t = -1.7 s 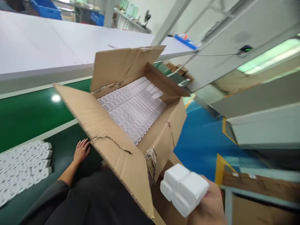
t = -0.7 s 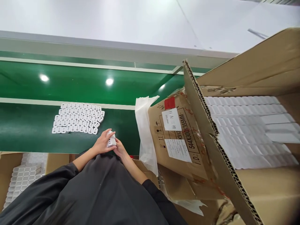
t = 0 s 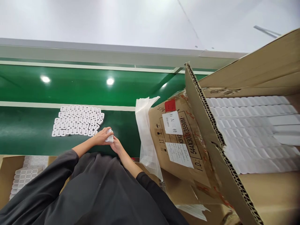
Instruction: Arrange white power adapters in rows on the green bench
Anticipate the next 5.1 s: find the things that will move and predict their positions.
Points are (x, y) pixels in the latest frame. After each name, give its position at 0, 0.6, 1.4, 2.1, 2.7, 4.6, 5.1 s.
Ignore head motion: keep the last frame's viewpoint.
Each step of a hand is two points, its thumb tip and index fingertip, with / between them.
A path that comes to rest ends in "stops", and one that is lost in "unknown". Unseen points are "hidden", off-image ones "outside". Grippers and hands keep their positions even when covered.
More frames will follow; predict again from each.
bunch of white power adapters: (110, 136) (109, 131) (106, 128) (102, 128) stops
bunch of white power adapters: (286, 128) (286, 128) (286, 128) (286, 128) (286, 128) (292, 121) hidden
left hand: (111, 143)/(113, 135) (110, 138)/(113, 131) (104, 136)/(109, 125) (103, 135)/(106, 124) (123, 139)/(127, 131) unknown
right hand: (111, 134)/(108, 134) (112, 135)/(112, 133) (108, 139)/(108, 129) (106, 132)/(106, 123) outside/(173, 217) (293, 118)/(295, 117) unknown

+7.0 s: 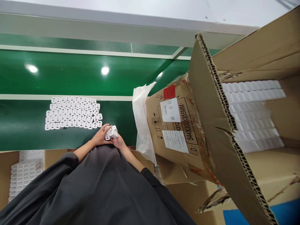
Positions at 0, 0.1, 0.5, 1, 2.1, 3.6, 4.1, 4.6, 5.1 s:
bunch of white power adapters: (112, 133) (111, 132) (113, 134) (115, 131) (109, 133) (62, 138) (57, 135) hidden hidden
left hand: (112, 142)/(111, 126) (111, 140)/(111, 125) (109, 140)/(112, 127) (114, 137)/(116, 132) (104, 140)/(105, 130) (62, 138)/(56, 132) (65, 140)/(50, 135) unknown
right hand: (113, 129)/(110, 130) (113, 130)/(111, 130) (116, 132)/(115, 131) (118, 131)/(116, 129) (119, 135)/(120, 127) (78, 141)/(72, 140) (67, 138)/(63, 136) (109, 151)/(105, 146) (298, 134)/(298, 104)

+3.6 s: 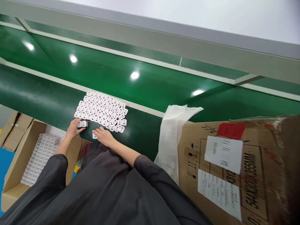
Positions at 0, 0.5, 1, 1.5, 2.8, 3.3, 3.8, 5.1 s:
row of white power adapters: hidden hidden hidden hidden hidden (130, 144) (112, 141) (109, 135)
right hand: (98, 135)/(93, 132) (90, 129)/(87, 125) (129, 162)/(126, 154) unknown

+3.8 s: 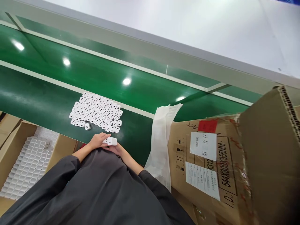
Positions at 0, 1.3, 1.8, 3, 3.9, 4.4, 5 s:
row of white power adapters: (108, 141) (104, 135) (100, 133) (97, 128) stops
row of white power adapters: hidden hidden hidden hidden hidden (141, 161) (122, 143)
left hand: (110, 144)/(111, 135) (97, 140)/(95, 139) (97, 139)/(97, 139) (132, 153)/(131, 154) (128, 150)/(128, 151) (131, 153)/(133, 146) (122, 146)/(123, 138)
right hand: (109, 139)/(105, 137) (112, 144)/(113, 136) (106, 142)/(108, 135) outside unknown

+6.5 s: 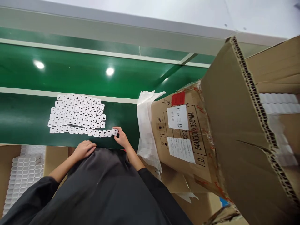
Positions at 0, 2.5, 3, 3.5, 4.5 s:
right hand: (116, 136)/(113, 128) (107, 108)/(108, 100) unknown

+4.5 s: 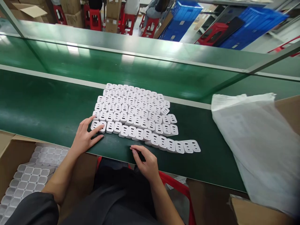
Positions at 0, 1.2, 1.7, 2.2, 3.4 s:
bunch of white power adapters: (106, 127) (103, 131) (108, 138) (107, 136) (101, 127)
left hand: (100, 134)/(102, 126) (104, 138)/(109, 129) (113, 151)/(115, 138) (103, 148)/(111, 142) (101, 136)/(102, 125)
right hand: (135, 150)/(131, 148) (112, 149)/(112, 138) (123, 156)/(114, 150) (114, 147)/(110, 139) (139, 138)/(139, 133)

